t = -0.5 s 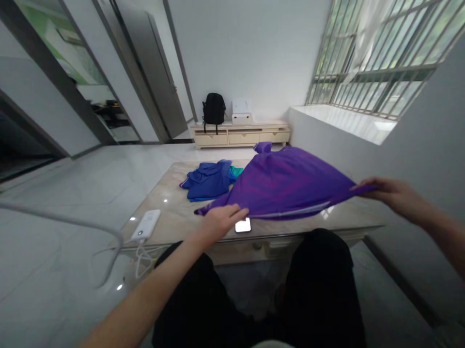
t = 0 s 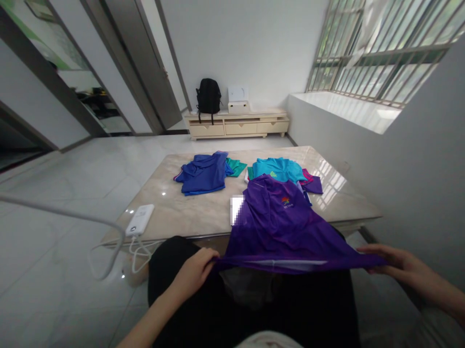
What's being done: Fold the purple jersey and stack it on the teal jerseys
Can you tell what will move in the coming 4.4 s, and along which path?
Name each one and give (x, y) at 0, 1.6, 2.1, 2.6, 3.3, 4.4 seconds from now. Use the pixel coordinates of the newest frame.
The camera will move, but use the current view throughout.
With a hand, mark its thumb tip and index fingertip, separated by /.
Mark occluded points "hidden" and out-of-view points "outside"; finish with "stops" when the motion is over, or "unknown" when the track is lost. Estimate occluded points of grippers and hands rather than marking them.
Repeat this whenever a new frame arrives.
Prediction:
purple jersey: (282, 232) (303, 286) (289, 313) (253, 262) (252, 250) (267, 262)
right hand: (370, 265)/(358, 251) (365, 289)/(346, 279) (334, 328)/(319, 310) (346, 238)/(343, 239) (326, 226)/(328, 230) (344, 248)/(338, 241)

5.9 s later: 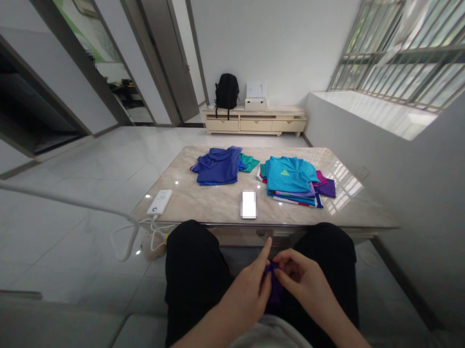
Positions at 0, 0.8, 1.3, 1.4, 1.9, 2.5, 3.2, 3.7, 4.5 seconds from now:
purple jersey: (275, 285) (271, 285) (271, 291) (271, 289) (270, 277) (267, 267) (272, 252) (264, 249) (255, 251)
left hand: (270, 275)/(270, 241) (267, 277)/(270, 241) (265, 281)/(269, 241) (265, 281)/(267, 239) (266, 279)/(271, 244) (247, 269)/(254, 266) (236, 265)/(240, 257) (219, 257)/(226, 252) (210, 246)/(216, 245)
right hand: (274, 271)/(273, 267) (273, 269)/(266, 274) (271, 268)/(263, 273) (271, 268)/(259, 267) (276, 259)/(273, 263) (286, 246)/(283, 247) (310, 231)/(310, 230) (312, 229)/(314, 227) (299, 243)/(294, 242)

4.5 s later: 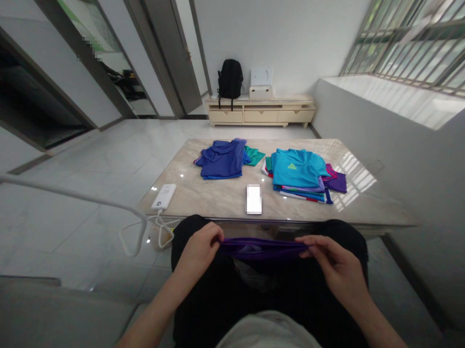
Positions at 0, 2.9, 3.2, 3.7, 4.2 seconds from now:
purple jersey: (262, 250) (320, 129) (301, 189) (302, 202) (304, 203)
left hand: (214, 243)/(221, 243) (273, 172)/(275, 169) (274, 221)/(277, 220) (272, 249)/(278, 249) (275, 247)/(282, 249)
right hand: (310, 244)/(304, 243) (395, 143)/(384, 151) (351, 232)/(347, 233) (359, 263)/(355, 267) (364, 253)/(360, 255)

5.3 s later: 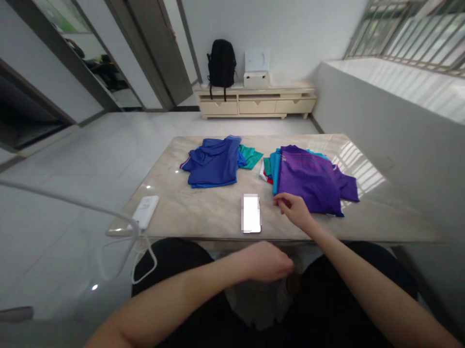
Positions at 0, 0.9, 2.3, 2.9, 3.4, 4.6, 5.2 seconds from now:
navy jersey with striped trim: (214, 161) (214, 161) (214, 161) (214, 161) (214, 161) (219, 157) (192, 162)
left hand: (283, 274)/(279, 273) (258, 300)/(258, 289) (258, 300)/(257, 288) (258, 299)/(258, 288) (260, 304)/(263, 296) (212, 163)/(214, 162) (181, 135)/(181, 131)
right hand: (278, 203)/(273, 202) (262, 221)/(256, 217) (266, 224)/(261, 227) (265, 225)/(256, 217) (265, 224)/(256, 220) (262, 217)/(255, 212) (263, 219)/(256, 216)

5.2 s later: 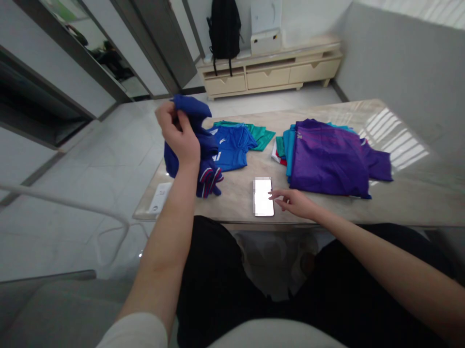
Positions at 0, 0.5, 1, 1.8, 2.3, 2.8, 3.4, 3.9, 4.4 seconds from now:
navy jersey with striped trim: (198, 145) (209, 196) (212, 196) (210, 200) (211, 200) (210, 201) (209, 205) (241, 326) outside
left hand: (180, 114)/(181, 110) (211, 206)/(210, 175) (214, 210)/(213, 187) (219, 195)/(209, 192) (220, 195)/(209, 193) (217, 194)/(204, 194) (217, 197)/(203, 193) unknown
right hand: (276, 202)/(268, 199) (278, 204)/(270, 201) (277, 203)/(268, 197) (275, 204)/(265, 197) (275, 204)/(265, 196) (275, 207)/(264, 197) (275, 204)/(266, 193) (263, 263)/(252, 226) (285, 284)/(274, 277)

